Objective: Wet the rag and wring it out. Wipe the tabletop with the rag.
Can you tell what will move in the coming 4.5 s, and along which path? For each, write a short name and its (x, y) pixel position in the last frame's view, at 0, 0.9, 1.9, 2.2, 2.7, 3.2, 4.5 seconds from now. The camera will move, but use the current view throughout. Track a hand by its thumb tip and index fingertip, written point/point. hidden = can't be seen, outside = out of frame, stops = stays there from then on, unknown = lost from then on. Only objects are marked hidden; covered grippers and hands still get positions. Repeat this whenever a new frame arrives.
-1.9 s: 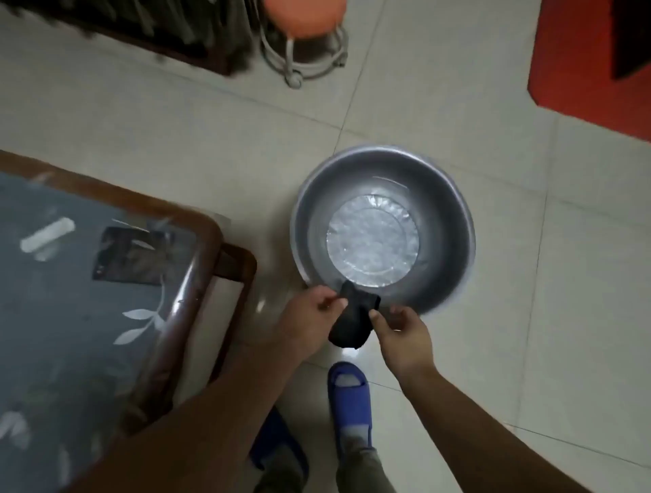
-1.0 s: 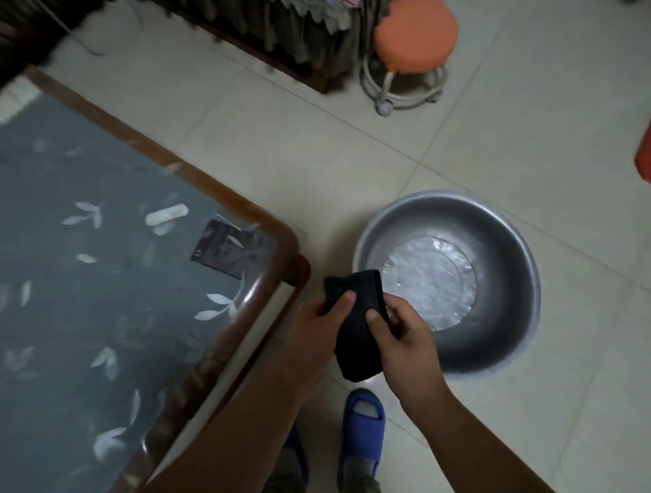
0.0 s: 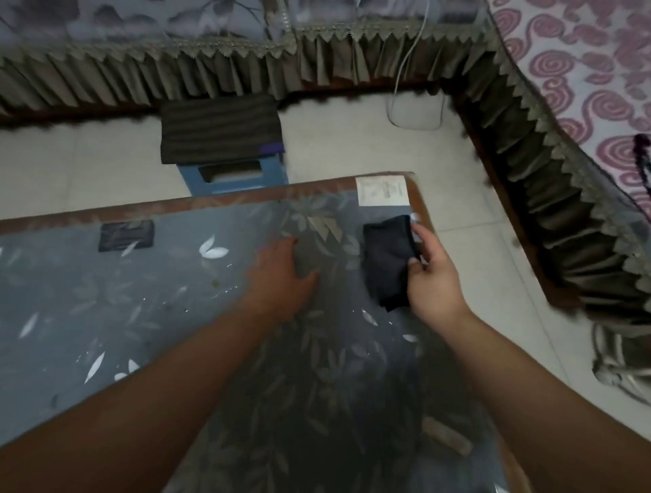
black rag: (391, 261) (380, 191) (345, 203) (324, 253) (361, 232) (395, 207) (378, 272)
left hand: (318, 271)/(294, 238) (301, 277)/(268, 224) (300, 276)/(268, 223) (298, 286)/(268, 226) (297, 289)/(270, 232) (321, 311)/(299, 248) (304, 346)/(285, 270)
right hand: (412, 260)/(408, 223) (369, 209)/(382, 172) (359, 215)/(352, 199) (341, 267)/(328, 251) (382, 242)/(365, 224) (410, 214)/(399, 195) (393, 284)/(385, 265)

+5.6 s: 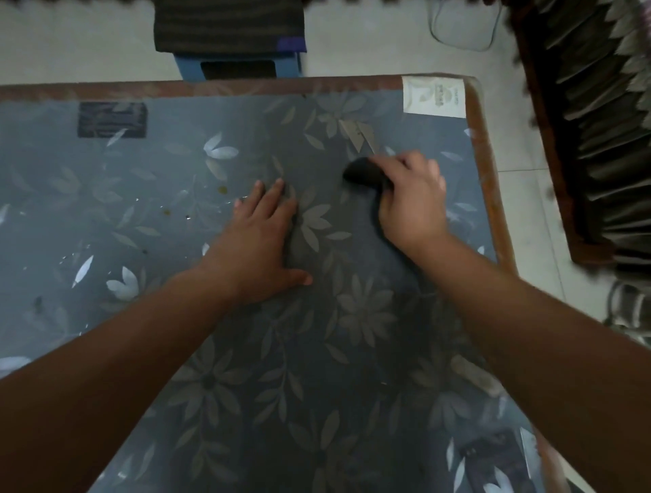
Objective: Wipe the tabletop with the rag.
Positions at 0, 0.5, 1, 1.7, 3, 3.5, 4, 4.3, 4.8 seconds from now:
black rag: (368, 175) (346, 282) (342, 293) (381, 232) (415, 303) (387, 368) (387, 453) (330, 474) outside
left hand: (313, 279)/(294, 192) (322, 322)/(295, 232) (322, 329)/(292, 235) (312, 339)/(292, 277) (303, 433)/(283, 375) (297, 442)/(282, 376) (296, 439)/(282, 376) (285, 428)/(282, 374) (282, 430)/(282, 374)
right hand: (391, 186)/(374, 159) (356, 297)/(351, 259) (347, 314)/(339, 274) (396, 249)/(386, 216) (423, 319)/(417, 282) (398, 393)/(388, 352) (406, 477)/(384, 441) outside/(334, 461) outside/(325, 491)

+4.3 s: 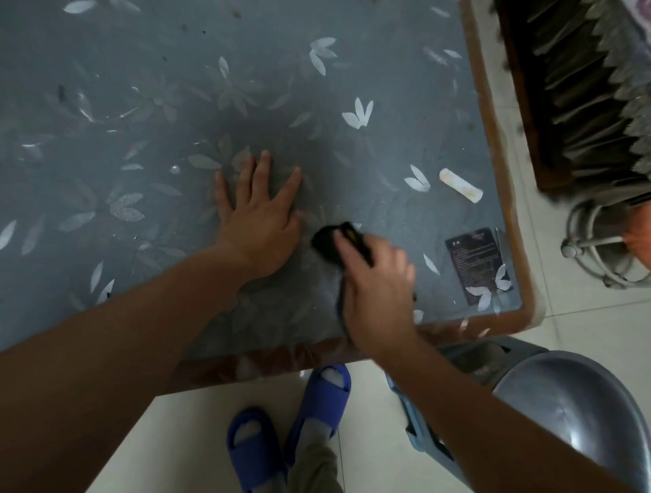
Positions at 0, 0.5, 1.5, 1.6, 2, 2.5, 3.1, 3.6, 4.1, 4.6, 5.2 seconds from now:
black rag: (339, 245) (336, 272) (460, 142) (405, 172) (408, 112) (346, 144) (358, 240) (268, 236) (235, 262) (269, 161) (224, 164)
left hand: (298, 208)/(296, 162) (295, 212)/(295, 164) (333, 238)/(297, 164) (334, 240)/(298, 166) (335, 239)/(297, 164) (332, 237)/(295, 162) (283, 210)/(287, 160) (152, 238)/(154, 189) (151, 238)/(148, 186) (146, 210)/(134, 152) (144, 208)/(135, 150)
right hand: (352, 272)/(343, 227) (359, 288)/(334, 260) (460, 157)/(461, 122) (415, 196)/(406, 159) (417, 136)/(408, 101) (364, 164)/(346, 129) (375, 269)/(362, 228) (280, 259)/(284, 213) (238, 294)/(222, 268) (270, 175)/(266, 144) (222, 189)/(212, 156)

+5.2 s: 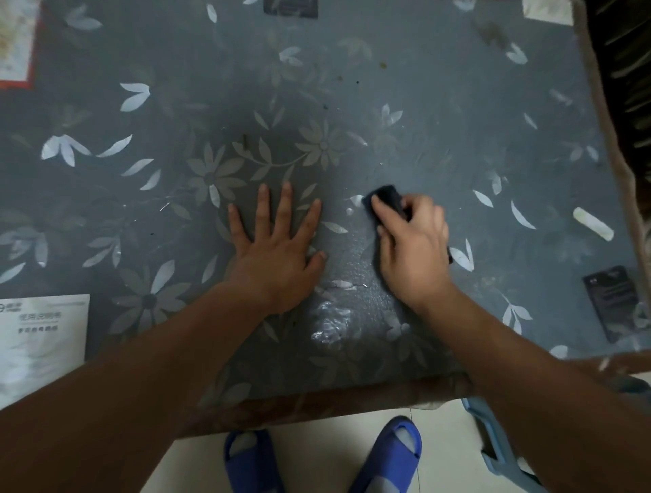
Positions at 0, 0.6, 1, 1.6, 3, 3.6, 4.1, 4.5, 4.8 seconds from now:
black rag: (388, 206) (373, 287) (364, 315) (324, 319) (351, 191) (381, 177) (385, 149) (366, 117) (383, 57)
left hand: (322, 246)/(315, 194) (311, 244)/(315, 194) (310, 246)/(315, 197) (310, 240)/(315, 198) (307, 245)/(297, 190) (319, 153)/(305, 107) (319, 148)/(307, 99) (309, 112)/(294, 59) (309, 109)/(293, 53)
right hand: (384, 229)/(376, 199) (386, 313)/(377, 275) (360, 348)/(353, 305) (327, 352)/(317, 315) (363, 221)/(353, 192) (404, 201)/(388, 179) (397, 173)/(388, 151) (375, 136)/(366, 118) (387, 71)/(380, 54)

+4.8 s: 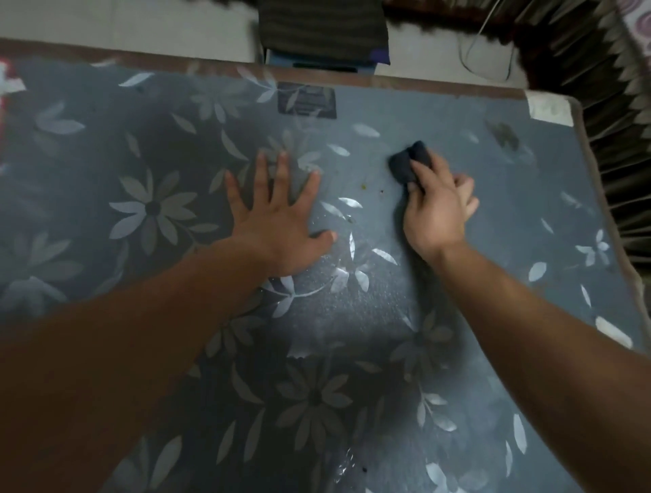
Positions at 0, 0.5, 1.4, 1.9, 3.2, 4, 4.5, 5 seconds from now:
black rag: (410, 167) (381, 159) (346, 99) (335, 138) (386, 265) (359, 335) (363, 340) (370, 423)
left hand: (336, 227)/(316, 163) (335, 225)/(317, 160) (337, 224)/(318, 157) (336, 222)/(294, 154) (306, 218)/(304, 178) (306, 316)/(312, 259) (287, 371)/(294, 317) (277, 403)/(269, 341)
right hand: (415, 183)/(405, 162) (388, 178)/(377, 157) (356, 117)/(343, 94) (354, 155)/(333, 135) (408, 288)/(389, 260) (375, 366)/(362, 332) (370, 365)/(367, 338) (412, 390)/(409, 375)

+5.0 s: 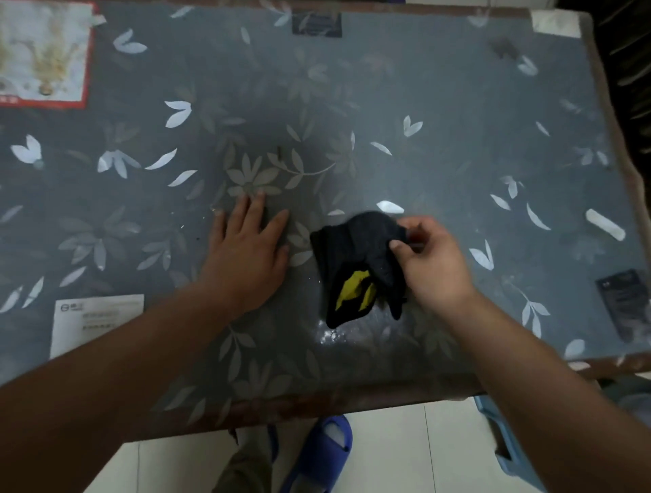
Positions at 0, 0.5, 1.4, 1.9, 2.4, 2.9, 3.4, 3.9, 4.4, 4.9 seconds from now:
black rag: (358, 267) (362, 252) (403, 257) (458, 283) (477, 280) (364, 275) (351, 213) (348, 162) (349, 128) (316, 88)
left hand: (286, 245)/(282, 210) (283, 257)/(286, 208) (278, 247)/(285, 205) (279, 279)/(281, 236) (289, 321)/(284, 270) (241, 307)/(266, 267) (239, 211)/(237, 172) (221, 205)/(234, 169) (224, 187)/(224, 156) (248, 149)/(222, 66)
right hand: (393, 242)/(390, 229) (351, 261)/(352, 227) (395, 274)/(401, 242) (444, 298)/(457, 266) (463, 295)/(481, 265) (355, 293)/(367, 257) (339, 226)/(356, 196) (335, 173)/(354, 146) (338, 144)/(352, 116) (317, 105)/(318, 76)

